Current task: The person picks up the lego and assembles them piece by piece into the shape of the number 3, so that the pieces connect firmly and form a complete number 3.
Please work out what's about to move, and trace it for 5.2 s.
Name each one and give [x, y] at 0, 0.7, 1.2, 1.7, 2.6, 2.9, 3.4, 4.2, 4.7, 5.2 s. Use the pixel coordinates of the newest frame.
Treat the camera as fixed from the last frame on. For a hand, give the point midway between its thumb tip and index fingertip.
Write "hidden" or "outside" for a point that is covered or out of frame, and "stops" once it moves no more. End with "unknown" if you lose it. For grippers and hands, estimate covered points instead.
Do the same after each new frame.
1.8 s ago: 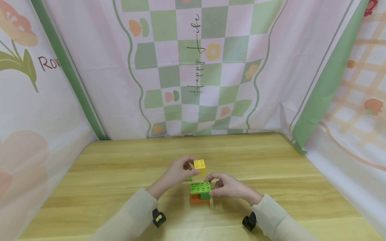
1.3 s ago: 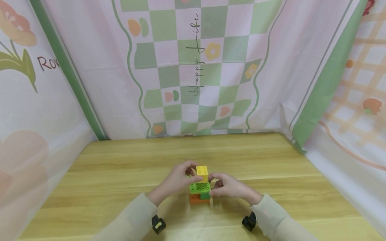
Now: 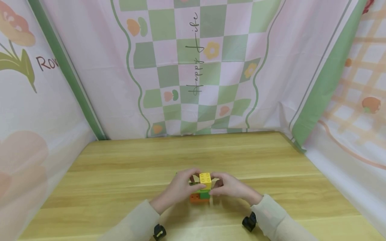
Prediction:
left hand: [214, 181] [214, 182] [215, 182] [214, 183] [214, 183] [214, 184] [213, 186] [214, 185] [204, 174] [192, 166]

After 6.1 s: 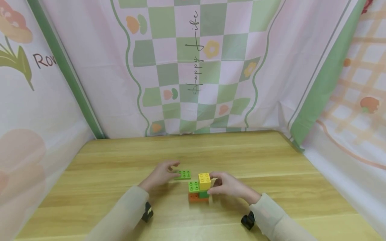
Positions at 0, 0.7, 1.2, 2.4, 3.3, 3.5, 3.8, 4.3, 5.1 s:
lime green flat lego plate: [183, 175] [182, 175] [182, 174] [186, 169] [191, 170] [192, 170] [193, 171] [195, 173] [198, 177]
left hand: [188, 168] [187, 174] [188, 172] [192, 169] [197, 169] [198, 169] [199, 170] [201, 171] [205, 177]

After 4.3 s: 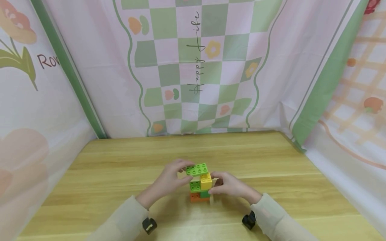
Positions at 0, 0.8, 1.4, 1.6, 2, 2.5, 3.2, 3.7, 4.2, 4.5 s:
lime green flat lego plate: [197, 169] [199, 174] [201, 175] stops
left hand: [202, 171] [206, 177] [207, 179] [207, 180] [208, 181] [209, 181] [208, 181] [209, 181] [205, 175] [202, 176]

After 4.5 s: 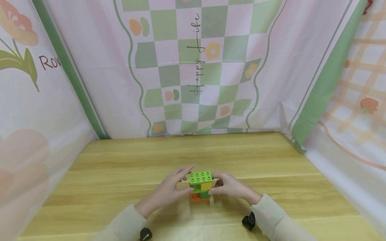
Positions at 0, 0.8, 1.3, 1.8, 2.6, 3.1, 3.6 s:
yellow square lego brick: [206, 186] [206, 186] [206, 186] [206, 186] [204, 174] [202, 166] [201, 166]
lime green flat lego plate: [200, 177] [201, 177] [201, 177] [200, 176] [198, 165] [197, 159] [195, 160]
orange and green lego assembly: [200, 195] [200, 194] [201, 194] [200, 194] [201, 189] [201, 185] [201, 183]
left hand: [202, 177] [200, 182] [200, 189] [200, 188] [199, 179] [198, 174] [197, 177]
right hand: [214, 187] [214, 186] [214, 186] [214, 186] [213, 180] [211, 173] [212, 175]

